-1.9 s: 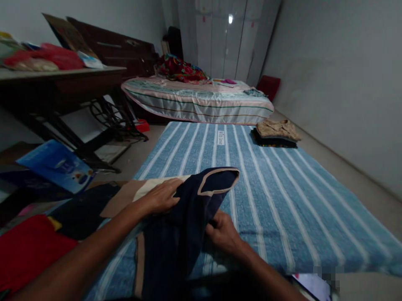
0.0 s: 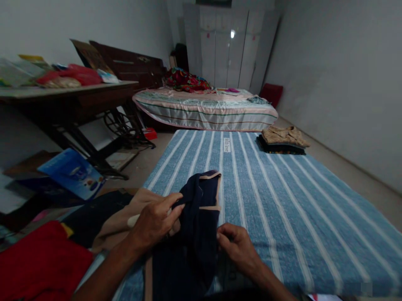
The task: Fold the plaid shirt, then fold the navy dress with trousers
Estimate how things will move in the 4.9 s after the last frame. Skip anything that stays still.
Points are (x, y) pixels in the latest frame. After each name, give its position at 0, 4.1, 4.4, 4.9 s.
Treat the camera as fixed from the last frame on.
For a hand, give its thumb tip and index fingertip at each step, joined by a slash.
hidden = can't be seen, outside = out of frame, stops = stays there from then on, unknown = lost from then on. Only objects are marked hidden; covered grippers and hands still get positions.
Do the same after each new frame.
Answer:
navy dress with tan and cream panels: (188, 222) (182, 228) (177, 225) (185, 212)
left hand: (181, 205)/(183, 199) (94, 236)/(88, 237) (117, 217)/(109, 219) (206, 243)/(210, 253)
right hand: (217, 235)/(217, 245) (194, 264)/(196, 272) (192, 263)/(196, 271) (199, 256)/(198, 253)

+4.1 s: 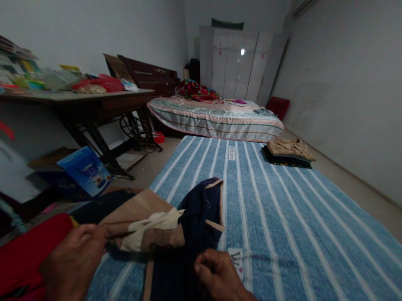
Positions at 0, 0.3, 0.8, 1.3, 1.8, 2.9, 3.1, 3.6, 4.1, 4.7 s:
navy dress with tan and cream panels: (185, 230) (182, 225) (191, 213) (192, 212) (191, 213) (191, 223) (190, 224) (193, 217) (198, 219) (206, 217)
left hand: (105, 228)/(100, 228) (131, 210)/(123, 212) (209, 245)/(212, 255) (211, 244)/(219, 245) (212, 252)/(225, 250) (181, 242)/(188, 230) (183, 245)/(191, 237) (190, 243)/(188, 221) (189, 237)/(189, 229) (190, 237)/(186, 218)
right hand: (195, 268)/(195, 276) (193, 267)/(195, 276) (202, 258)/(200, 255) (210, 245)/(211, 231) (206, 250)/(207, 247) (212, 245)/(208, 241) (224, 237)/(223, 219) (214, 224)/(211, 236) (235, 208)/(231, 222) (243, 201)/(236, 201)

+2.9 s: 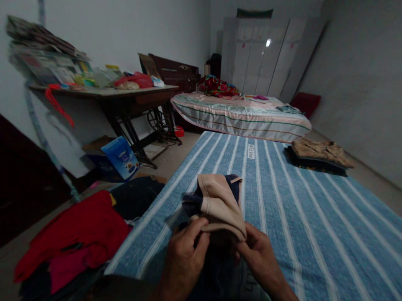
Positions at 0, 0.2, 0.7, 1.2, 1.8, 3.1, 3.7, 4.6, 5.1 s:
navy dress with tan and cream panels: (214, 213) (213, 214) (216, 208) (222, 211) (229, 210) (223, 200) (223, 203) (202, 216) (202, 216)
left hand: (205, 230)/(211, 220) (207, 233)/(213, 226) (213, 232)/(213, 211) (212, 226)/(212, 219) (212, 226)/(209, 208) (220, 219)/(213, 213) (218, 224)/(213, 219) (191, 209)/(189, 217) (183, 208)/(181, 212)
right hand: (233, 238)/(228, 233) (246, 232)/(245, 215) (237, 218)/(233, 230) (260, 206)/(255, 219) (270, 200)/(261, 199) (251, 191)/(240, 192) (245, 189)/(237, 188) (222, 215)/(216, 211) (223, 223)/(222, 231)

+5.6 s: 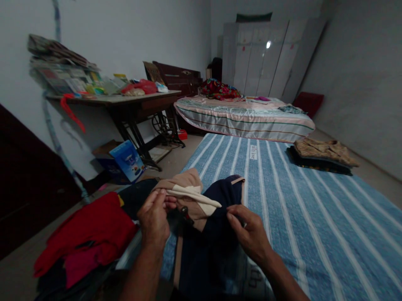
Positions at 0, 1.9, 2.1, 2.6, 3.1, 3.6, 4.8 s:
navy dress with tan and cream panels: (201, 216) (218, 208) (220, 202) (214, 204) (203, 204) (198, 212) (242, 209)
left hand: (168, 191)/(167, 193) (197, 210)/(189, 209) (235, 237)/(223, 213) (221, 217)/(221, 206) (199, 186)/(200, 181) (199, 196)/(196, 182) unknown
right hand: (231, 216)/(227, 218) (271, 194)/(269, 192) (259, 194)/(258, 189) (237, 199)/(236, 195) (243, 208)/(250, 191) (245, 200)/(254, 186) (294, 209)/(279, 192)

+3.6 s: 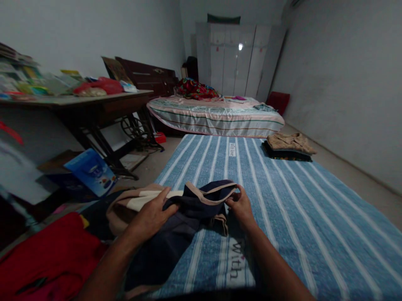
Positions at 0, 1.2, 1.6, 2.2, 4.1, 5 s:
navy dress with tan and cream panels: (176, 219) (218, 209) (204, 224) (230, 151) (224, 176) (221, 188)
right hand: (224, 199)/(233, 184) (262, 200)/(251, 187) (309, 254)/(294, 249) (260, 115)/(263, 114) (283, 187)/(282, 180) (287, 213)/(284, 204)

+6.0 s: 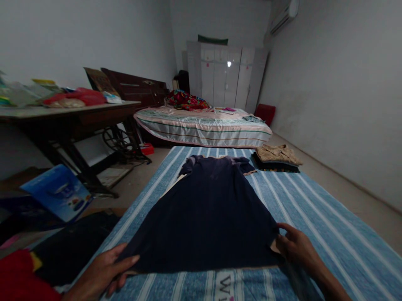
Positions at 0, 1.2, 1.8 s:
left hand: (142, 253)/(138, 254) (142, 255)/(139, 256) (136, 247)/(134, 246)
right hand: (276, 234)/(274, 227) (260, 246)/(260, 248) (201, 275)/(198, 273)

